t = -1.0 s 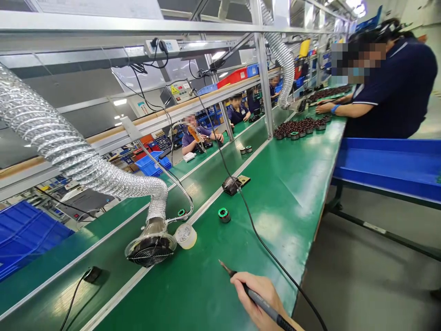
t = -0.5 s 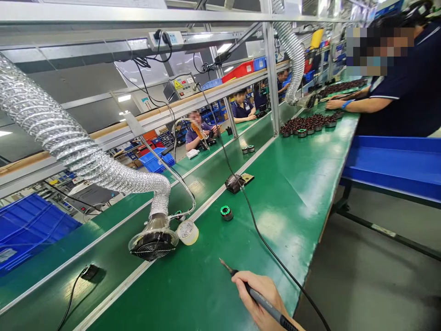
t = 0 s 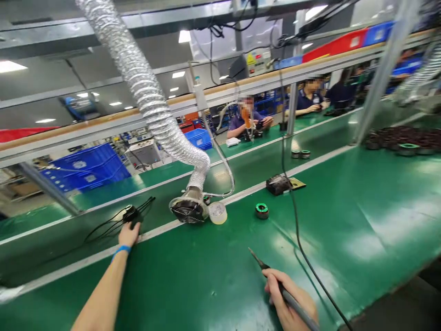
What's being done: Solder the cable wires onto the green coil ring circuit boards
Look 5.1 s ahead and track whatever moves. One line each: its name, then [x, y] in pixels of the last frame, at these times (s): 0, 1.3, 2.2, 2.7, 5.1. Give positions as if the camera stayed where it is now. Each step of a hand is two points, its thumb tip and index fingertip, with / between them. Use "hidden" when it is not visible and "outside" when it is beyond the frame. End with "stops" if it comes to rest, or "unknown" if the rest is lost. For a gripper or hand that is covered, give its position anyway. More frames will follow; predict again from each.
soldering iron: [286, 294] [288, 303] [284, 297] [277, 306] [288, 191]
green coil ring: [234, 195] [234, 195] [234, 195] [234, 195] [215, 247]
right hand: [269, 279]/[262, 275] [267, 276]/[259, 280] [263, 275]/[257, 276] [259, 281]/[251, 285] [283, 181]/[278, 178]

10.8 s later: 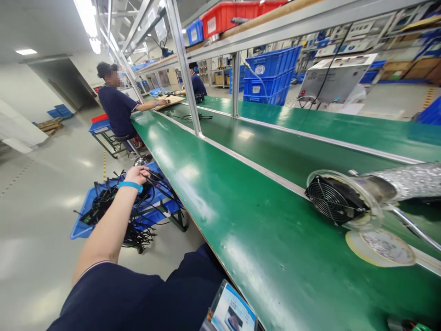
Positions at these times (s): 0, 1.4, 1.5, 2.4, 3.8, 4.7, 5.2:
black cable with circuit box: hidden [256, 163] [238, 155] [244, 203] [208, 202] [205, 205] [205, 205]
black cable with circuit box: hidden hidden hidden [227, 174] [227, 174] [219, 194] [218, 191]

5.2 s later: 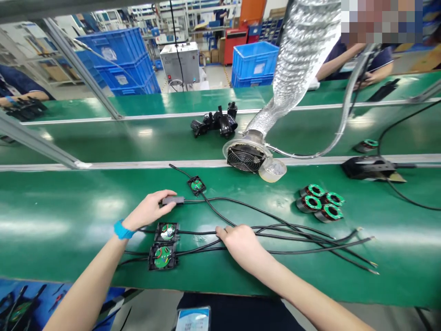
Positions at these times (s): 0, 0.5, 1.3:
black cable with circuit box: [173, 200] [160, 223] hidden
left hand: [176, 202]/[176, 197] [166, 221]/[168, 223] [193, 192]/[194, 185]
right hand: [231, 238]/[223, 235] [226, 233]/[219, 228] [214, 232]/[212, 226]

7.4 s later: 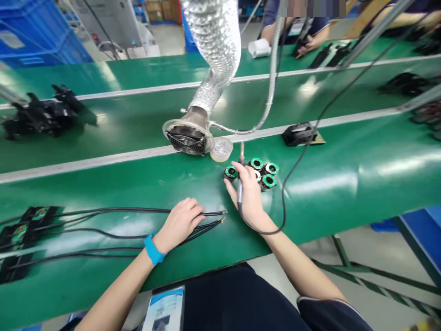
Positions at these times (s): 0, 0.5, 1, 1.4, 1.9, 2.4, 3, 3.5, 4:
soldering iron: [240, 186] [237, 184] [244, 200] [241, 203] [224, 208] [242, 215] [257, 230] [256, 239] [253, 236]
green coil ring: [231, 173] [229, 177] [221, 199] [217, 201] [215, 198] [207, 206] stops
black cable with circuit box: [40, 215] [44, 215] [43, 216] [44, 214] [33, 215] stops
left hand: [204, 217]/[202, 214] [207, 195]/[213, 189] [219, 198]/[221, 200] [215, 195]/[212, 200] [206, 193]/[205, 197] [206, 202]/[206, 206] stops
right hand: [229, 179]/[230, 162] [228, 180]/[227, 164] [226, 195]/[230, 181] [220, 195]/[226, 184] [211, 201]/[216, 187] [227, 205]/[224, 194] [243, 217]/[229, 217] [242, 224]/[231, 220] [239, 221]/[227, 220]

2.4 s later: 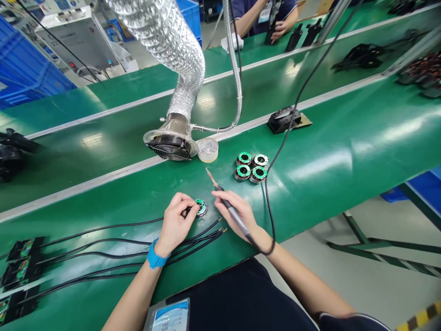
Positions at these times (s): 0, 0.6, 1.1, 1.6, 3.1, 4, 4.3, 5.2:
soldering iron: [233, 213] [250, 226] [249, 235] [245, 233] [246, 230] [252, 228] [255, 229] [285, 176]
green coil ring: [200, 208] [200, 208] [200, 208] [200, 208] [200, 208] [200, 208] [200, 208] [169, 175]
left hand: [198, 206]/[199, 210] [196, 208]/[198, 211] [197, 209]/[197, 212] [197, 208]/[198, 210] [198, 206]/[199, 212] [198, 205]/[199, 212] [197, 205]/[198, 213] [176, 178]/[169, 169]
right hand: [217, 205]/[212, 195] [235, 215]/[222, 217] [235, 222]/[222, 220] [231, 220]/[219, 220] [229, 218]/[217, 220] [239, 214]/[226, 214] [242, 213]/[231, 208] [276, 167]/[272, 160]

